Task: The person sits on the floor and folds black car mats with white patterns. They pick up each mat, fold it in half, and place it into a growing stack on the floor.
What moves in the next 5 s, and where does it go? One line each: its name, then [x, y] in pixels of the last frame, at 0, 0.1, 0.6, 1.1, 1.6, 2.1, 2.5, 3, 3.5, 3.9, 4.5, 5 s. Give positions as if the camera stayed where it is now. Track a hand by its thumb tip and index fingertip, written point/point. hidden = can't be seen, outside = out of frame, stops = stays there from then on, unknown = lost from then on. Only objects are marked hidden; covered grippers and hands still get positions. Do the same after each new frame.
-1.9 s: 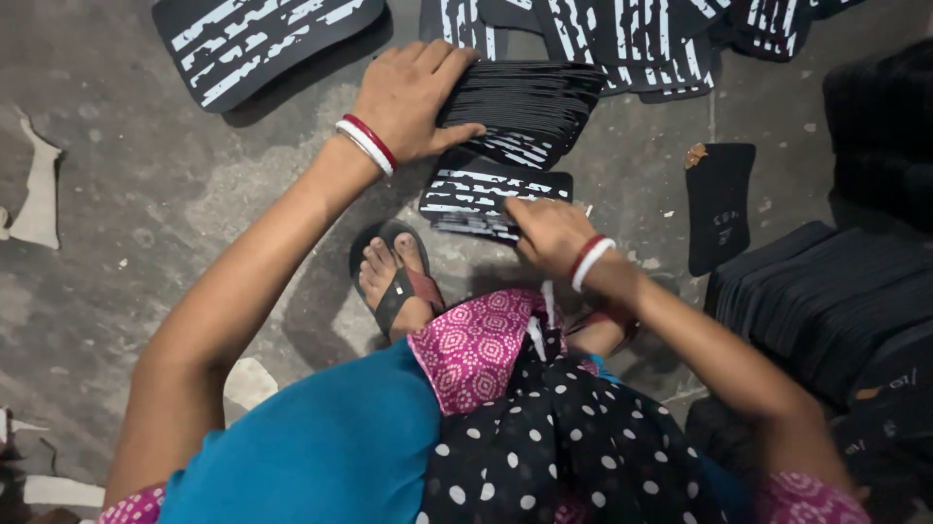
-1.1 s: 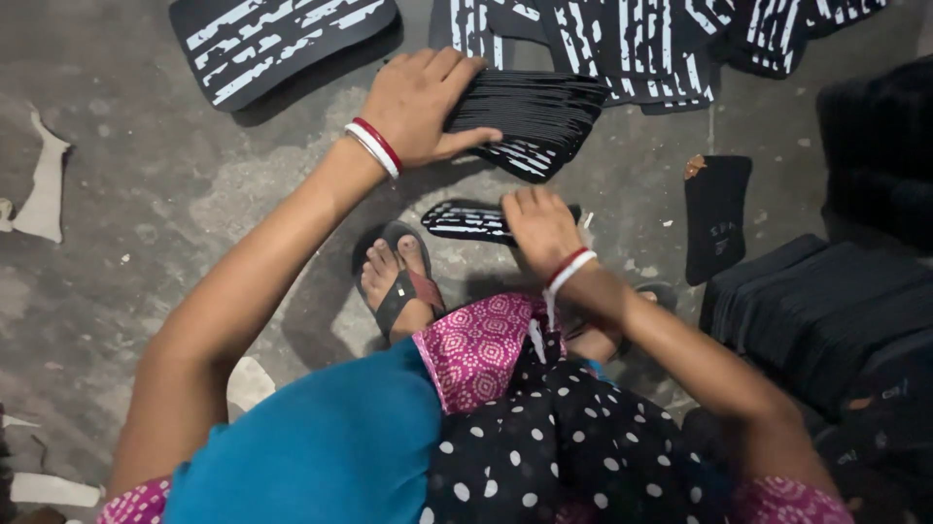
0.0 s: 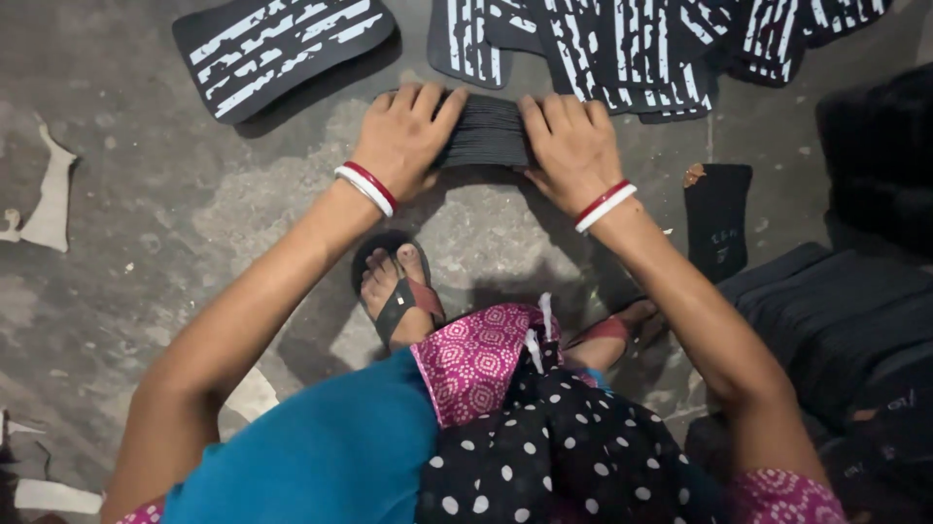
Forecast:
thick stack of black mats with white stripes: [485, 131] [488, 134] [473, 129] [466, 130] [475, 129] [456, 134] [463, 146] [469, 145] [489, 152] [493, 154] [481, 155] [469, 154]
left hand: [435, 174]/[458, 90] [433, 164]/[453, 98] [448, 143]/[461, 86] [440, 122]/[452, 78] [460, 148]/[459, 67] [403, 139]/[401, 62] [411, 185]/[423, 93] [431, 179]/[433, 70] [426, 186]/[426, 82] [435, 197]/[434, 96] [415, 182]/[419, 94] [415, 180]/[419, 105]
right hand: [530, 173]/[527, 99] [539, 162]/[531, 108] [485, 179]/[489, 73] [501, 161]/[488, 95] [475, 189]/[500, 89] [496, 187]/[497, 101] [512, 201]/[508, 112] [516, 206]/[520, 112] [537, 206]/[569, 93] [528, 207]/[581, 117] [523, 207]/[557, 119] [491, 188]/[462, 102]

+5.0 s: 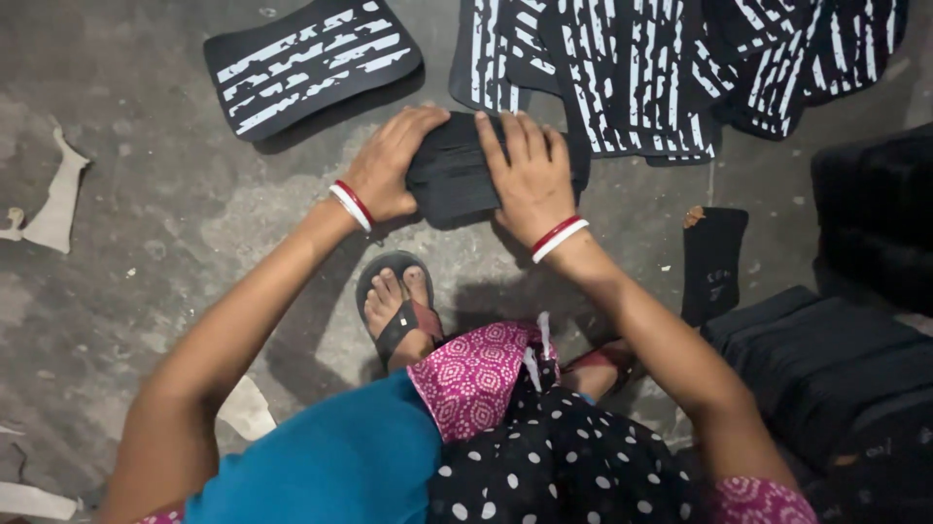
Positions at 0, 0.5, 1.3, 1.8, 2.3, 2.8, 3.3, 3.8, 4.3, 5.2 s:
thick stack of black mats with white stripes: [488, 167] [475, 156] [502, 130] [514, 151] [514, 141] [505, 144] [508, 163] [479, 158] [489, 188] [493, 173]
left hand: [434, 189]/[445, 118] [421, 177]/[412, 86] [494, 183]/[434, 107] [505, 180]/[471, 61] [509, 166]/[470, 53] [509, 176]/[476, 52] [500, 182]/[484, 112] [465, 191]/[448, 132] [398, 210]/[409, 111] [442, 186]/[439, 119]
right hand: [506, 201]/[486, 117] [495, 203]/[505, 121] [487, 200]/[500, 155] [482, 156]/[493, 99] [668, 212]/[750, 172] [480, 242]/[559, 103] [649, 218]/[685, 68] [534, 237]/[554, 167] [546, 222]/[564, 161] [526, 205]/[565, 148]

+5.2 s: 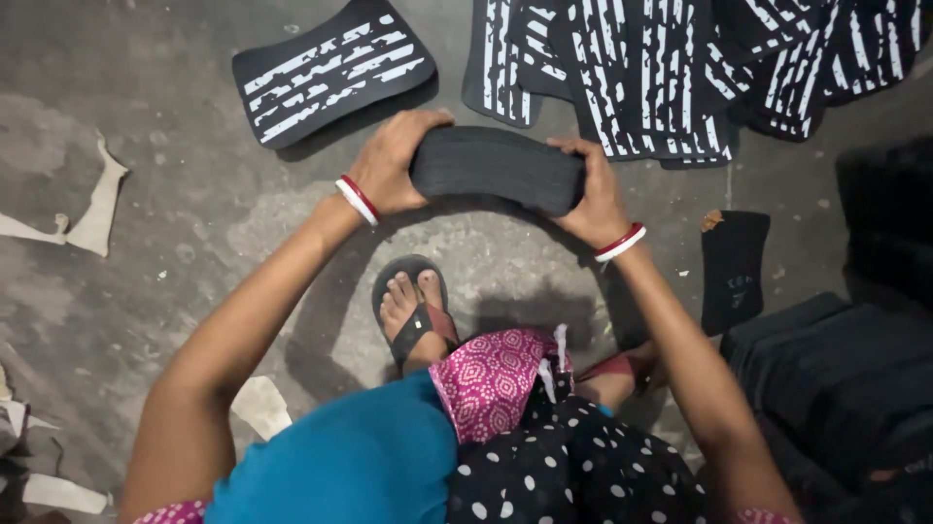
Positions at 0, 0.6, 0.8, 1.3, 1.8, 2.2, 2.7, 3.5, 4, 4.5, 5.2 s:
thick stack of black mats with white stripes: [497, 169] [483, 178] [483, 174] [484, 196] [393, 134] [245, 80] [261, 71] [284, 68] [296, 64] [288, 66] [284, 71]
left hand: [448, 183]/[444, 116] [430, 198]/[424, 144] [438, 207]/[427, 138] [398, 217]/[414, 156] [341, 196]/[290, 103] [173, 120]/[183, 109] [192, 113]/[187, 94] [219, 112]/[188, 93] [264, 155]/[219, 110] [261, 143]/[236, 126] [264, 142]/[232, 125]
right hand: [530, 201]/[569, 143] [530, 204]/[548, 151] [507, 222]/[546, 139] [550, 217]/[549, 161] [474, 169]/[486, 67] [291, 52]/[322, 25] [314, 46]/[346, 17] [364, 22]/[377, 37] [401, 99]/[390, 34] [388, 85]/[386, 28] [397, 72]/[373, 27]

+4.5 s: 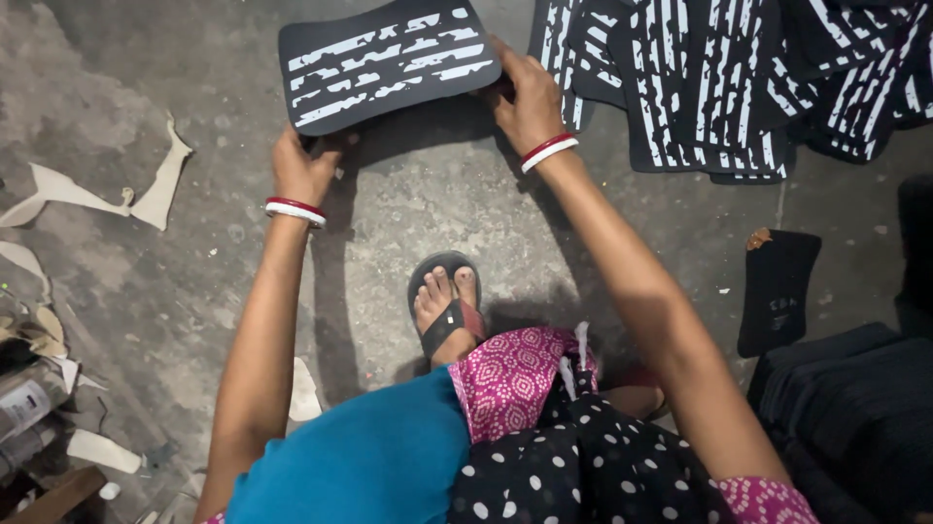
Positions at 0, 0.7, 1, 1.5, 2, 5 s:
right hand: [482, 86]/[490, 31] [493, 75]/[476, 29] [489, 72]/[478, 30] [483, 78]/[486, 37] [496, 101]/[490, 52] [424, 208]/[419, 190]

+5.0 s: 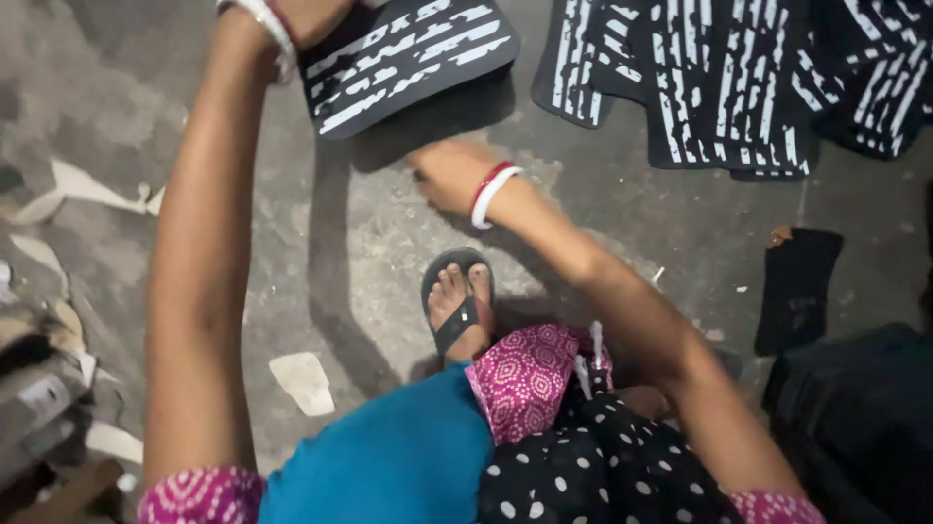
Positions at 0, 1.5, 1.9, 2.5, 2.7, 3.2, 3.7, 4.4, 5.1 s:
bunch of black mats with white stripes: [681, 82] [681, 82] [681, 82] [681, 82] [681, 82] outside [781, 26] [826, 36] outside
right hand: [422, 186]/[418, 170] [559, 300]/[562, 282] [647, 322]/[636, 294] [901, 99]/[927, 66] [797, 65]/[871, 10] [792, 60]/[826, 32] [696, 117]/[748, 44] [843, 16]/[843, 11] outside

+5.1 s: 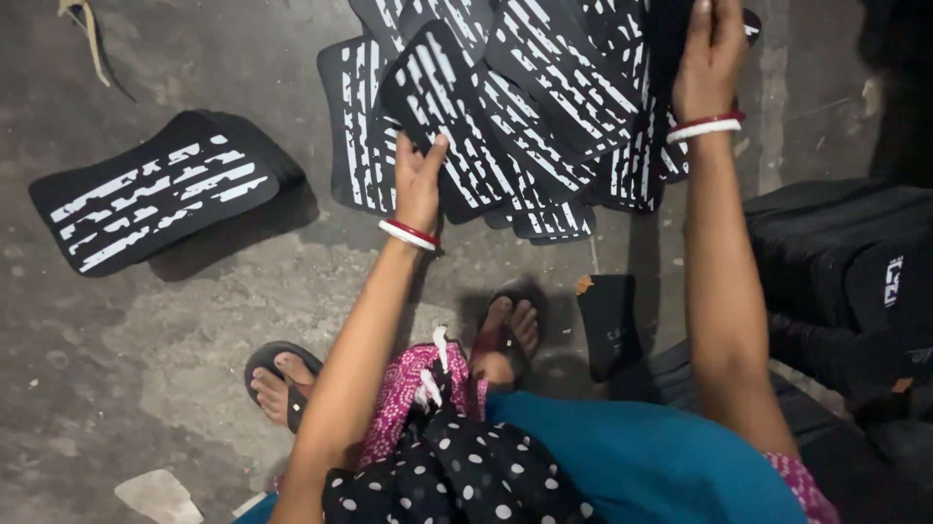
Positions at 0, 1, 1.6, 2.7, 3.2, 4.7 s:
bunch of black mats with white stripes: [449, 122] [454, 117] [453, 129] [404, 119] [401, 139] [333, 107]
black mat with white stripes: [566, 73] [550, 57] [548, 91] hidden hidden hidden
black mat with white stripes: hidden hidden hidden [536, 102] [574, 106] hidden
black mat with white stripes: hidden hidden hidden hidden [505, 110] [542, 128]
left hand: [441, 136]/[430, 112] [458, 134]/[439, 109] [432, 130]/[437, 116] [397, 130]/[379, 104] [402, 153]/[382, 121] [353, 123]/[306, 78]
right hand: [693, 10]/outside [558, 83]/[607, 27] [562, 101]/[579, 83] [544, 135]/[582, 82] [570, 123]/[589, 90] [532, 167]/[572, 135]

